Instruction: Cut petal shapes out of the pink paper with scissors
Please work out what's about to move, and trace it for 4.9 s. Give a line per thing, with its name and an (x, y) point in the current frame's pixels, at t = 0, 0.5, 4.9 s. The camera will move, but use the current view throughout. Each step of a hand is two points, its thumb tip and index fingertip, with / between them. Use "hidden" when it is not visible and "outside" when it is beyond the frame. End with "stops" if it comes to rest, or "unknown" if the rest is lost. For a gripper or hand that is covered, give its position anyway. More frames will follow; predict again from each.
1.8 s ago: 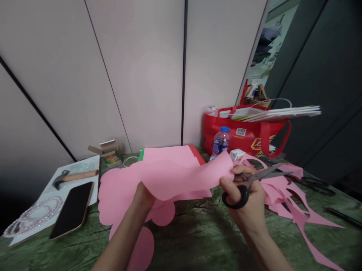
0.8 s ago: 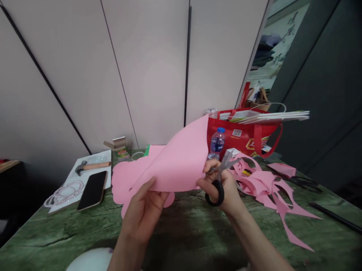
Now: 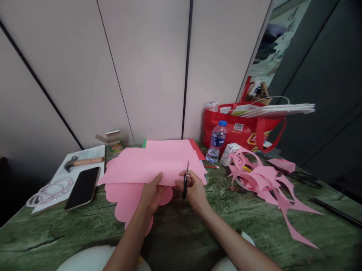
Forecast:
pink paper sheet: (156, 166) (154, 163) (166, 169)
black-handled scissors: (186, 178) (190, 171) (198, 182)
left hand: (162, 172)/(159, 162) (161, 168)/(158, 166) (176, 189)/(178, 197)
right hand: (175, 181)/(181, 176) (178, 174)/(184, 171) (187, 184)/(188, 184)

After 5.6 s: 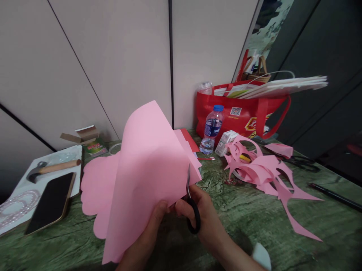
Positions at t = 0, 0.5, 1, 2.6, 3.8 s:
pink paper sheet: (147, 177) (147, 177) (148, 176) (127, 165) (136, 171)
black-handled scissors: (189, 196) (189, 195) (190, 195) (169, 183) (178, 191)
left hand: (163, 201)/(168, 205) (165, 200)/(168, 210) (167, 200)/(169, 216) (140, 189)/(135, 190) (145, 198)/(145, 194)
right hand: (169, 204)/(178, 204) (170, 202)/(179, 204) (171, 200)/(179, 205) (151, 193)/(162, 174) (162, 204)/(170, 183)

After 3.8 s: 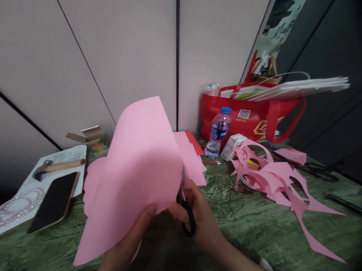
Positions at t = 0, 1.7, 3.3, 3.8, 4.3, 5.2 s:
black-handled scissors: (183, 197) (179, 202) stops
left hand: (148, 202)/(147, 198) (144, 201)/(136, 192) (146, 202)/(140, 198) unknown
right hand: (165, 212)/(174, 188) (161, 210)/(167, 195) (161, 212)/(171, 187) (161, 209)/(171, 187) (161, 210)/(168, 190) (161, 216)/(172, 186)

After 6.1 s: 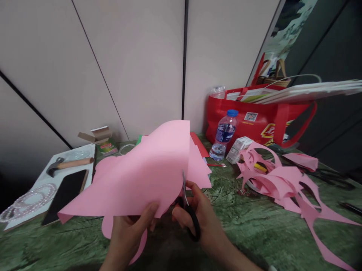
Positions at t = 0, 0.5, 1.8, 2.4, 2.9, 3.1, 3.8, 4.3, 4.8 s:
black-handled scissors: (186, 202) (186, 203) (186, 203) (185, 203) (184, 203) (184, 203) (179, 209) (182, 205) (182, 204)
left hand: (157, 199)/(149, 224) (154, 196)/(149, 220) (159, 199)/(154, 225) (157, 197)/(152, 218) (156, 195)/(148, 206) (155, 194)/(145, 202) (158, 196)/(155, 217) stops
right hand: (169, 208)/(177, 186) (168, 209)/(177, 188) (166, 213)/(177, 186) (167, 212)/(176, 185) (168, 210)/(176, 186) (168, 210)/(176, 186) (163, 218)/(171, 193) (163, 219)/(176, 189) (165, 217)/(178, 190)

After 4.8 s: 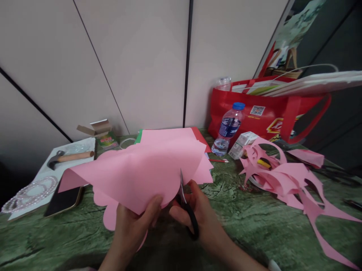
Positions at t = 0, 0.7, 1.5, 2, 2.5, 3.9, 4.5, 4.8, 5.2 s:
pink paper sheet: (145, 172) (145, 171) (148, 172) (153, 170) (153, 175) (154, 172) (155, 172) stops
black-handled scissors: (183, 199) (183, 200) (184, 202) (183, 205) stops
left hand: (161, 194)/(156, 211) (159, 192)/(154, 210) (155, 192)/(146, 195) (153, 190)/(145, 189) (162, 196)/(156, 223) (158, 195)/(153, 215) stops
right hand: (165, 213)/(178, 185) (164, 212)/(175, 185) (166, 211)/(175, 189) (168, 213)/(172, 190) (164, 216)/(172, 187) (164, 214)/(170, 192) (165, 217)/(169, 192) (166, 216)/(168, 193) (168, 216)/(169, 196)

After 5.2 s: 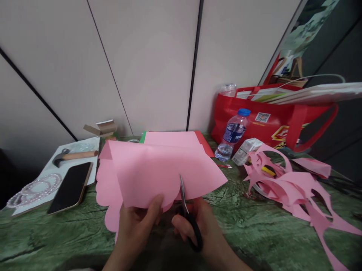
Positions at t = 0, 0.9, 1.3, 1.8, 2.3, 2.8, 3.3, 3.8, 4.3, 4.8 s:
pink paper sheet: (162, 172) (163, 174) (165, 176) (166, 177) (168, 178) (168, 178) (168, 176) (165, 176) stops
black-handled scissors: (185, 210) (181, 215) (183, 212) (183, 211) (183, 212) (184, 212) (185, 211) (182, 214) stops
left hand: (162, 196)/(155, 219) (161, 194)/(159, 191) (163, 196)/(159, 196) (162, 197)/(157, 194) (162, 198)/(157, 198) (162, 200)/(158, 204) (162, 197)/(154, 195) (158, 196)/(160, 188) (158, 195)/(164, 199) (157, 196)/(160, 198)
right hand: (172, 219)/(173, 198) (167, 228)/(168, 211) (168, 226)/(172, 217) (166, 227)/(176, 217) (164, 226)/(179, 215) (166, 224)/(177, 216) (168, 224)/(177, 217) (166, 230)/(169, 204) (166, 232)/(170, 216) (166, 229)/(166, 219)

